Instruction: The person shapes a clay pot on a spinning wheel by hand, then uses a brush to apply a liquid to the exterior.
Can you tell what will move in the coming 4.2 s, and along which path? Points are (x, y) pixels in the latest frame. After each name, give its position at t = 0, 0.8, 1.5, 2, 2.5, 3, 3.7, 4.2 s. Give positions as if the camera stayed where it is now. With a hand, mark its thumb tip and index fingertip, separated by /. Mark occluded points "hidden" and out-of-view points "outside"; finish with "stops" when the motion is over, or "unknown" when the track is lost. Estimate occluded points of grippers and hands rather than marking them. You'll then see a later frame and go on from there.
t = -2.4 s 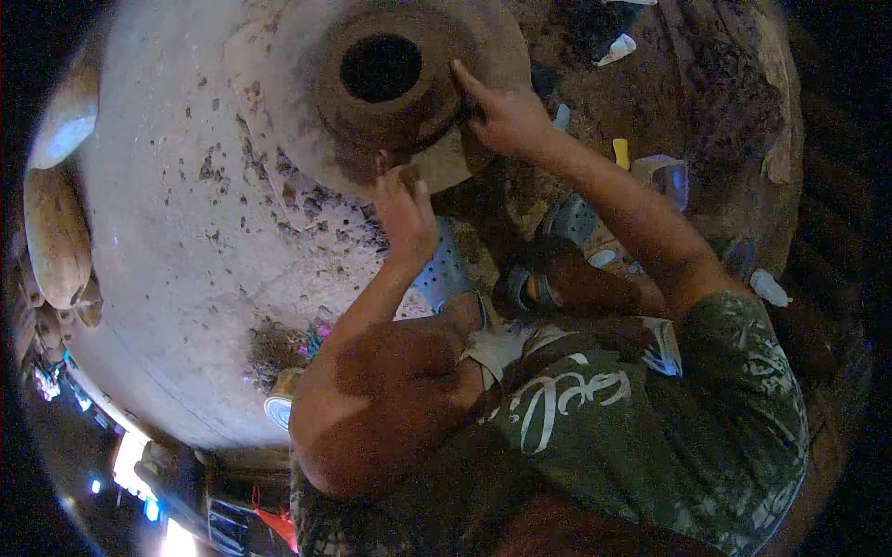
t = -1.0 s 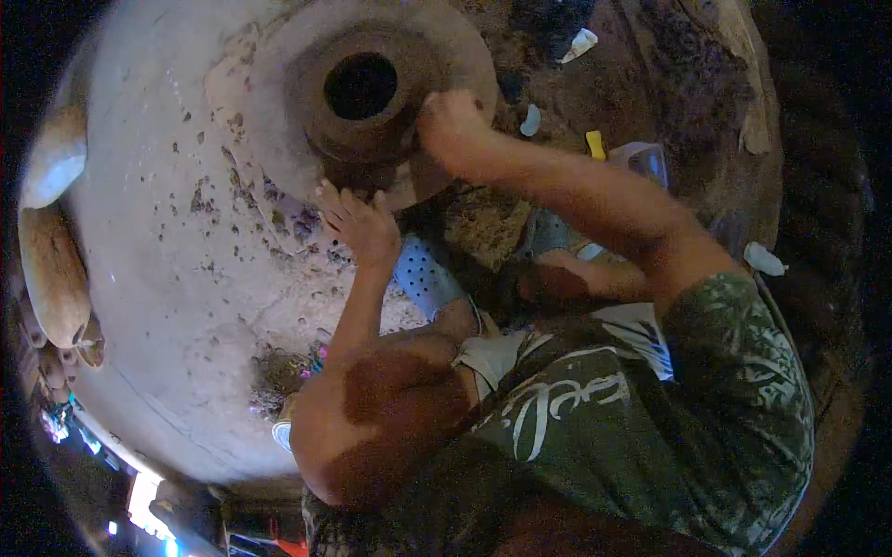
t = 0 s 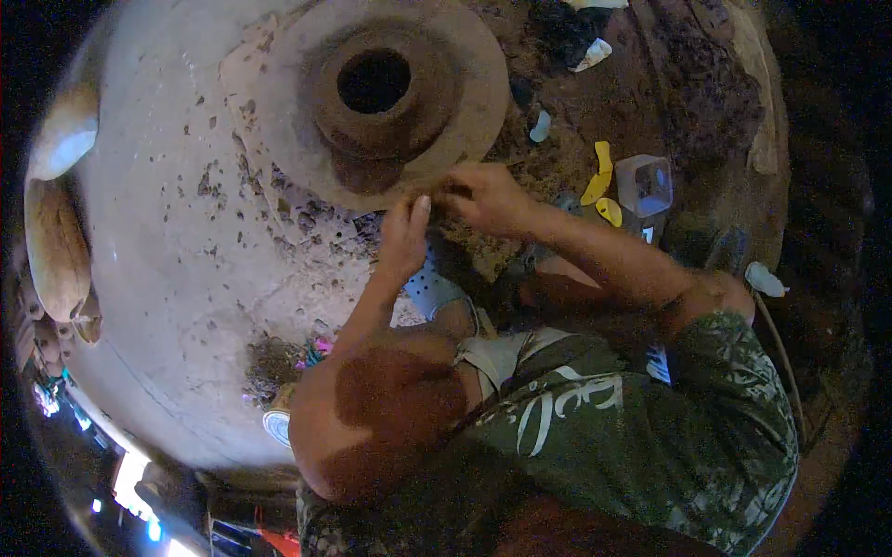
brown clay pot: (376, 95) (367, 98) (362, 98) (354, 99) (358, 101) (363, 100) stops
small lump of clay: (436, 201) (356, 179) (301, 146) (285, 118) (305, 152) (355, 180) (318, 158) (423, 208)
left hand: (423, 199)/(421, 187) (381, 171)/(340, 164) (312, 151)/(294, 132) (296, 123)/(281, 100) (316, 152)/(294, 137) (373, 175)/(336, 167) (328, 159)/(305, 140) (417, 200)/(425, 201)
right hand: (449, 198)/(438, 178) (431, 116)/(441, 103) (430, 103)/(443, 87) (430, 46)/(435, 44) (444, 87)/(411, 57) (414, 171)/(436, 105) (435, 183)/(421, 118) (436, 218)/(420, 196)

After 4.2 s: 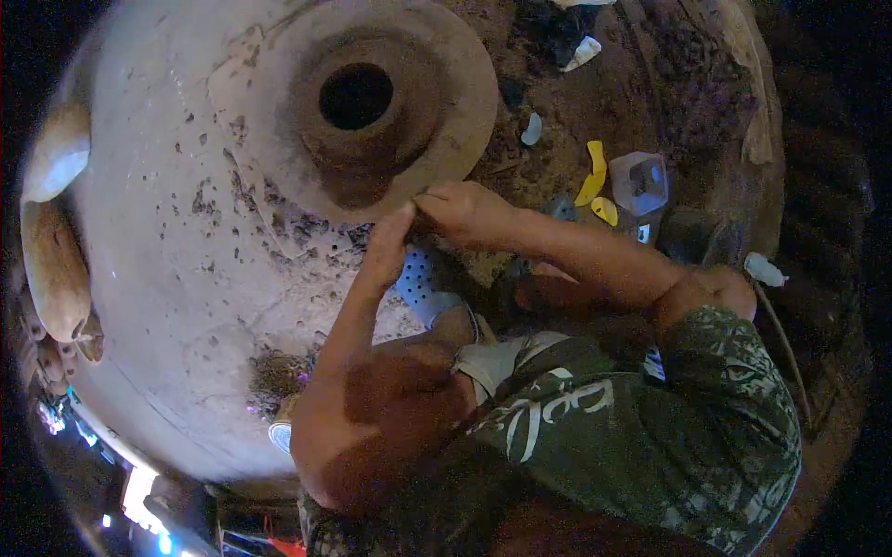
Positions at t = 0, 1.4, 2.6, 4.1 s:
brown clay pot: (358, 109) (365, 110) (368, 106) (373, 94)
small lump of clay: (418, 217) (319, 150) (318, 151) (437, 220)
left hand: (412, 209)/(420, 209) (384, 174)/(303, 127) (328, 153)/(301, 130) (433, 214)/(441, 207)
right hand: (431, 226)/(415, 205) (421, 48)/(406, 42) (383, 43)/(362, 35) (449, 227)/(434, 206)

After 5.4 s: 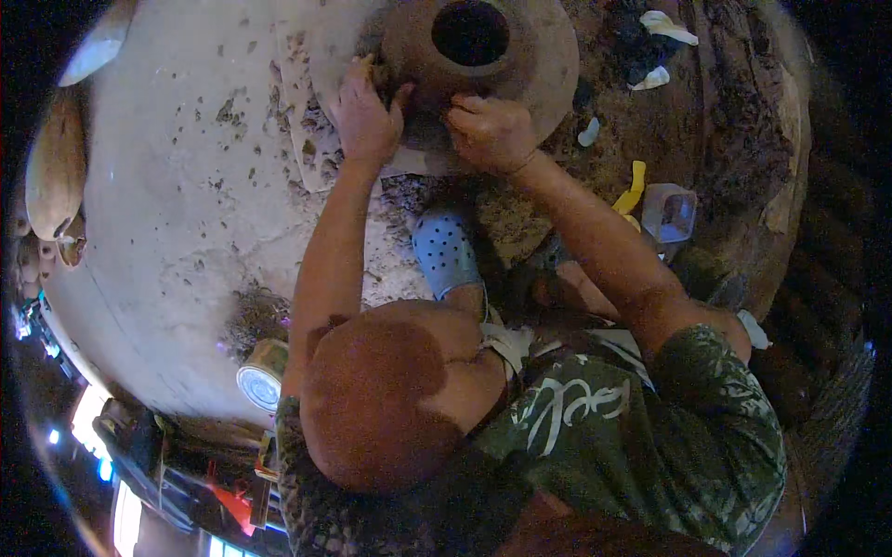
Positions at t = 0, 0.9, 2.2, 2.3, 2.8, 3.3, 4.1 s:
small lump of clay: (379, 78) (369, 74) (386, 106) (389, 105) (418, 121) (459, 185) (472, 191)
left hand: (406, 87)/(368, 59) (377, 79)/(360, 55) (408, 108)/(373, 80) (413, 108)/(379, 80) (404, 113)/(391, 98) (456, 169)/(455, 174) (477, 166)/(478, 171)
right hand: (454, 129)/(450, 117) (545, 88)/(529, 51) (522, 32)/(510, 20) (526, 31)/(518, 17) (442, 154)/(450, 137) (468, 187)/(470, 171) (489, 186)/(485, 164)

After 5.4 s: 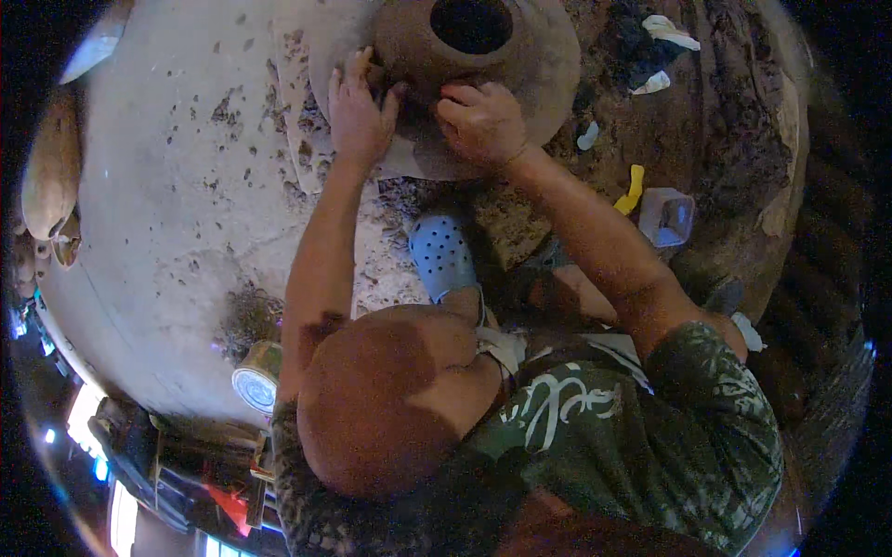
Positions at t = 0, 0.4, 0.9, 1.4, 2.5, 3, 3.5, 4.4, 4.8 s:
brown clay pot: (456, 39) (452, 47) (444, 48) stops
small lump of clay: (375, 75) (365, 51) (361, 71) (398, 133) (477, 187) (475, 190) (394, 132) (330, 51) (332, 39)
left hand: (400, 85)/(368, 49) (387, 62)/(372, 23) (382, 77)/(359, 47) (408, 128)/(392, 115) (471, 173)/(470, 178) (470, 167)/(472, 176) (420, 129)/(389, 116) (342, 56)/(330, 33) (346, 40)/(338, 19)
right hand: (448, 119)/(444, 110) (471, 127)/(455, 115) (547, 74)/(543, 56) (520, 65)/(525, 59) (478, 196)/(476, 174) (482, 183)/(480, 166) (509, 82)/(520, 76) (508, 63)/(525, 43) (523, 19)/(516, 2)

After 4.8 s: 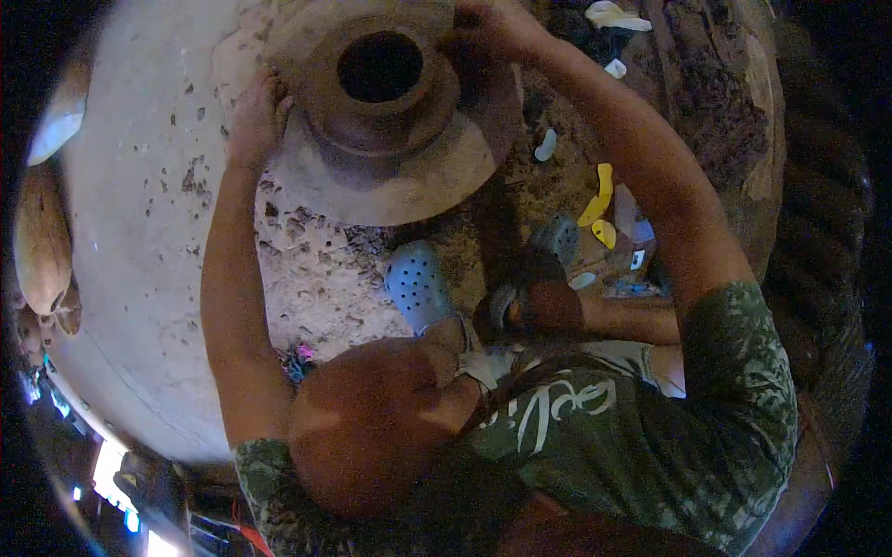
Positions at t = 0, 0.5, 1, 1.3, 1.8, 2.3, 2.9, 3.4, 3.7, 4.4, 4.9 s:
small lump of clay: (280, 92) (341, 142) (406, 199) (422, 214) (393, 195) (367, 178) (332, 167) (307, 148) (342, 169) (425, 220) (441, 231)
left hand: (294, 91)/(283, 71) (329, 170)/(306, 152) (415, 205)/(398, 184) (415, 200)/(411, 200) (356, 172)/(347, 167) (378, 182)/(349, 165) (345, 176)/(318, 144) (320, 162)/(302, 129) (363, 186)/(333, 161) (417, 215)/(417, 199) (434, 219)/(443, 220)
right hand: (462, 39)/(454, 21) (477, 117)/(443, 73) (447, 167)/(441, 114) (433, 217)/(416, 191) (457, 176)/(459, 160) (407, 170)/(398, 155) (431, 135)/(442, 119) (479, 56)/(475, 38) (481, 112)/(449, 68) (428, 214)/(419, 183) (448, 238)/(438, 214)

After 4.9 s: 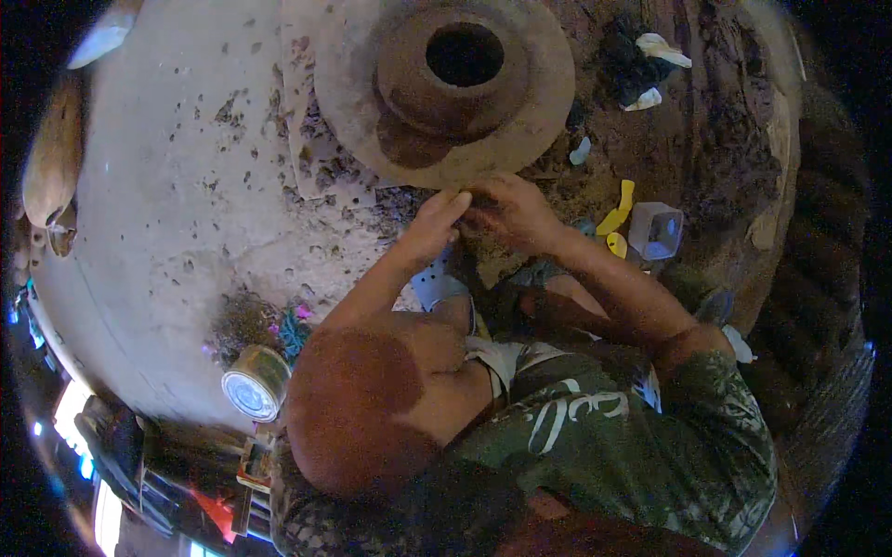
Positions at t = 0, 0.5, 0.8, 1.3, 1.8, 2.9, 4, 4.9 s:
brown clay pot: (454, 70) (454, 70) (457, 67) (462, 63) (457, 67) (458, 57) (438, 57) (445, 66)
small lump of clay: (471, 207) (395, 139) (400, 144) (408, 151) (372, 136) hidden hidden hidden
left hand: (468, 193)/(472, 200) (405, 143)/(387, 131) (431, 179)/(419, 157) (423, 155)/(397, 133) (385, 148)/(369, 120) (485, 206)/(480, 174) (469, 179)/(450, 160) (447, 173)/(429, 158)
right hand: (478, 214)/(472, 190) (467, 159)/(472, 141) (450, 141)/(460, 131) (464, 126)/(477, 122) (477, 124)/(499, 115) (484, 158)/(483, 115) (518, 91)/(518, 86) (485, 168)/(489, 158)

